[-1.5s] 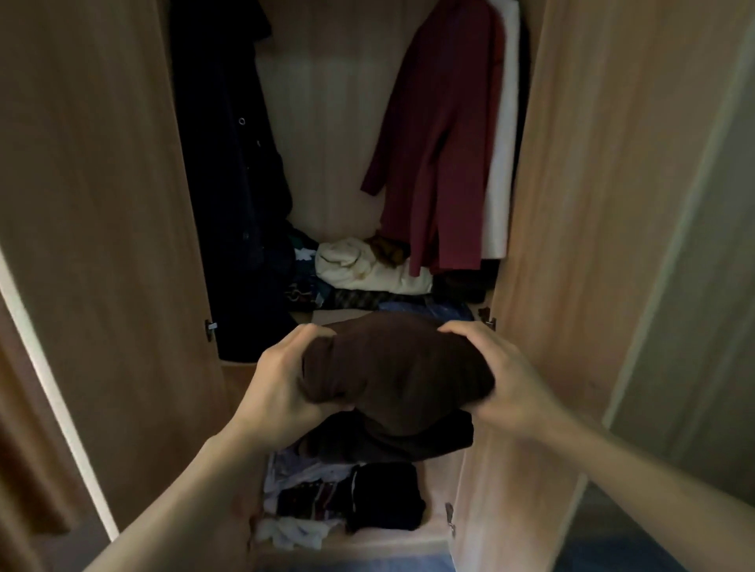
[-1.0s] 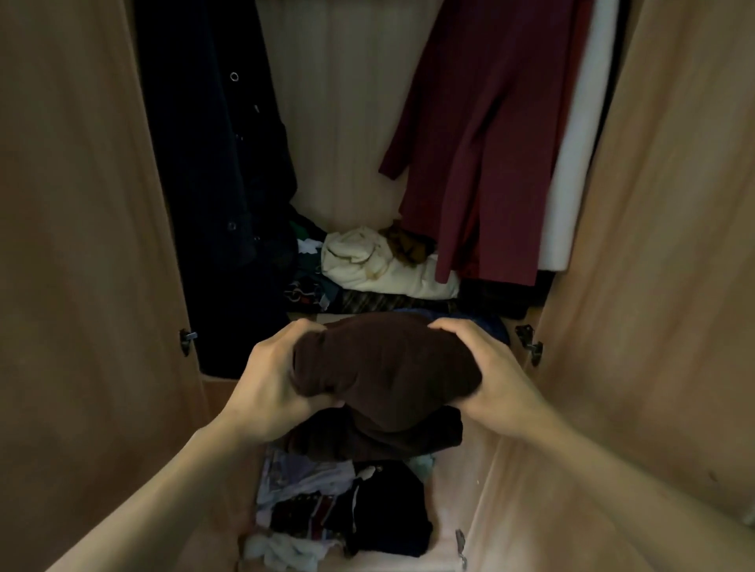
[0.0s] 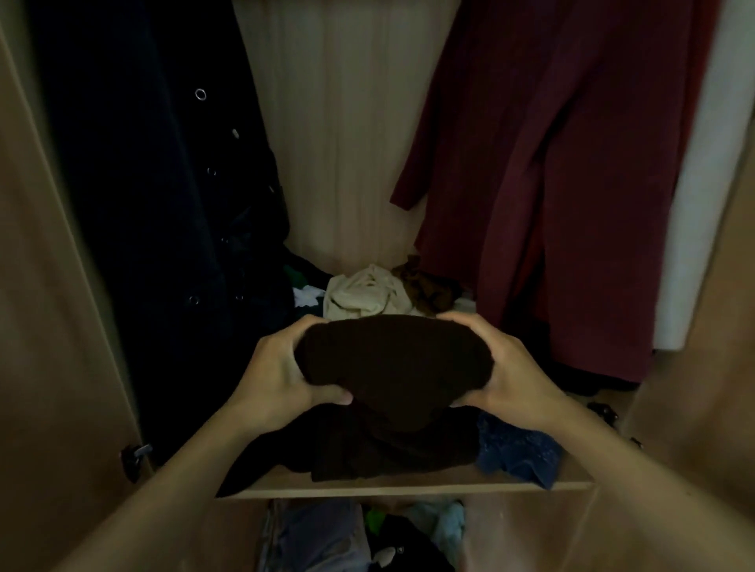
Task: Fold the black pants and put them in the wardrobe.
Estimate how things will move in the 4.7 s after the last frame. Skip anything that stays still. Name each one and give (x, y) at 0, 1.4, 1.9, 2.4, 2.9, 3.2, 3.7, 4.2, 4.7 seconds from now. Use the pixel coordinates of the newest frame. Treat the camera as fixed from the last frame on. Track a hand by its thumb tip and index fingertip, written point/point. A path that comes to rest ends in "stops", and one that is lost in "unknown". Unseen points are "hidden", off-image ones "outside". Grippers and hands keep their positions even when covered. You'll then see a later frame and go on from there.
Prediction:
folded black pants: (389, 392) (366, 371) (369, 378) (368, 379) (359, 373) (355, 373) (377, 375) stops
left hand: (356, 405)/(347, 337) (356, 340)/(352, 323) (366, 347)/(354, 321) (364, 347)/(352, 322) (348, 359)/(334, 326) (338, 356)/(323, 322) (351, 365)/(339, 326) (450, 427)/(411, 381) outside/(509, 500)
right hand: (440, 403)/(437, 315) (375, 343)/(389, 312) (375, 345)/(388, 320) (374, 344)/(387, 319) (375, 349)/(388, 315) (371, 351)/(382, 318) (402, 361)/(409, 318) (570, 462)/(551, 389) outside

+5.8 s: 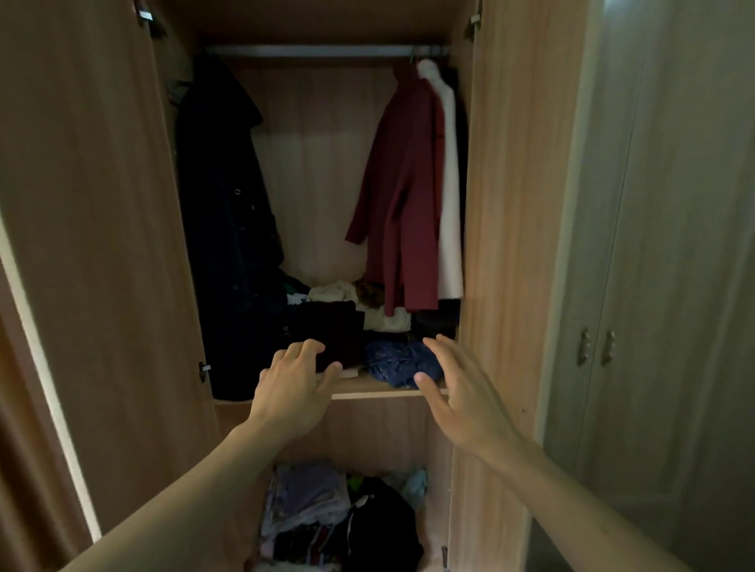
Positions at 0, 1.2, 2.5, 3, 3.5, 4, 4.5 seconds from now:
wooden wardrobe door: (513, 283) (493, 278) (426, 276) (411, 273) (407, 273) (408, 264) (409, 265)
left hand: (337, 359)/(323, 344) (405, 368)/(389, 345) (363, 343)/(356, 313) (341, 320)/(335, 303) (323, 313)/(320, 298) (319, 306)/(317, 292) (311, 306)/(308, 295)
right hand: (419, 370)/(426, 333) (502, 322)/(511, 282) (362, 311)/(360, 267) (341, 299)/(342, 267) (329, 293)/(334, 262) stops

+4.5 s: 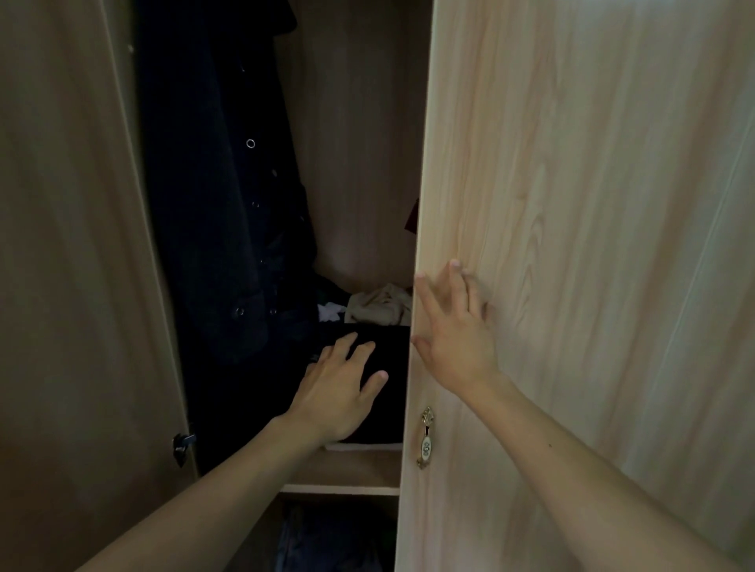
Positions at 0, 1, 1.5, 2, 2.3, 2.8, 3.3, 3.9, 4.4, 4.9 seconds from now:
wooden wardrobe door: (80, 307) (80, 307) (80, 307) outside (22, 316) (154, 301) (240, 290) (272, 290) (280, 270) (268, 252)
left hand: (383, 369)/(372, 338) (310, 420)/(290, 364) outside outside outside outside (352, 334)/(304, 225) (411, 311)/(383, 227) (391, 318)/(387, 252) (395, 311)/(390, 246)
right hand: (415, 336)/(425, 272) (331, 407)/(351, 334) outside/(81, 459) outside outside outside/(229, 450) (384, 527)/(431, 414) (361, 436)/(389, 372) (397, 363)/(414, 323) (397, 317)/(451, 234)

